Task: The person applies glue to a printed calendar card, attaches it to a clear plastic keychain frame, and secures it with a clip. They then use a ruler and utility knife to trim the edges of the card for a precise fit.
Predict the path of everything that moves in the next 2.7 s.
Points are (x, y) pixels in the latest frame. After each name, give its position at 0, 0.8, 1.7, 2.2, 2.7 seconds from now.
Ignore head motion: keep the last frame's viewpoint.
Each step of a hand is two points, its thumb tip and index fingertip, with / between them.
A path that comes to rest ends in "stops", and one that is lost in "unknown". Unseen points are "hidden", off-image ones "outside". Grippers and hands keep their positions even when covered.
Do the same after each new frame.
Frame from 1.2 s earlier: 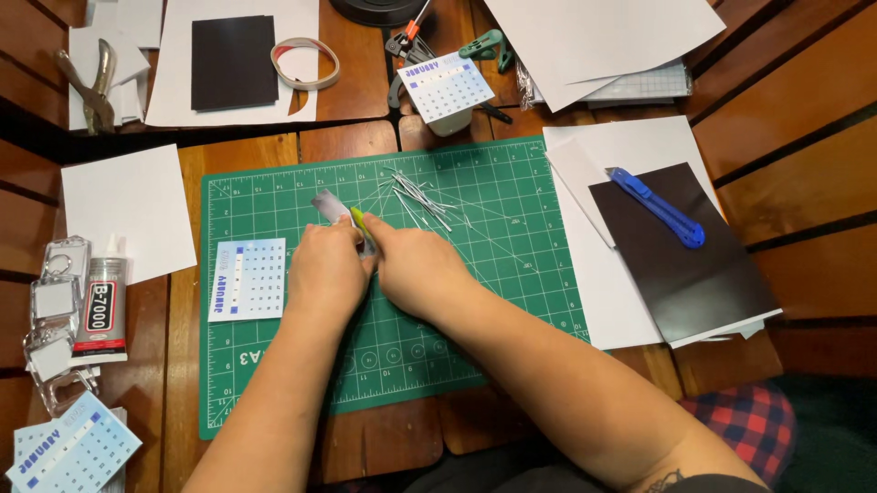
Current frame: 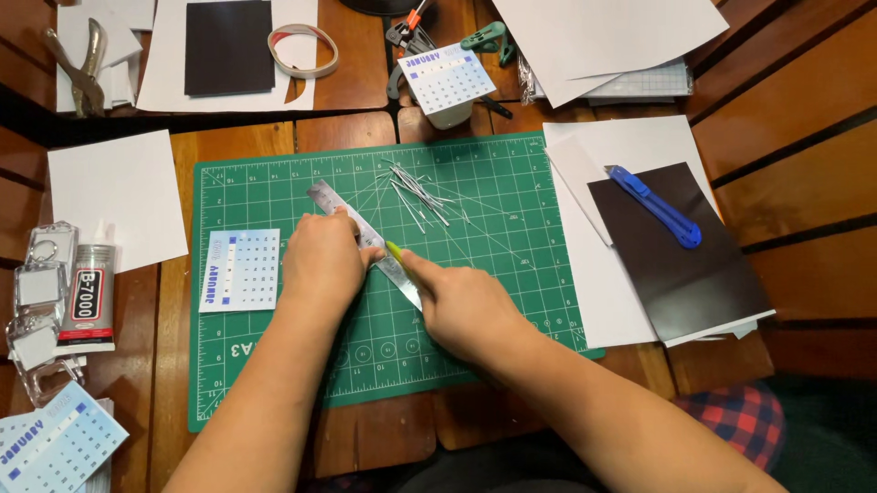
yellow-green utility knife: (396, 252) (381, 210) (353, 212) (364, 222) (391, 246)
right hand: (427, 285)/(403, 257) (411, 247)/(392, 211) (373, 248)/(361, 209) (383, 247)/(371, 218) (423, 279)/(400, 249)

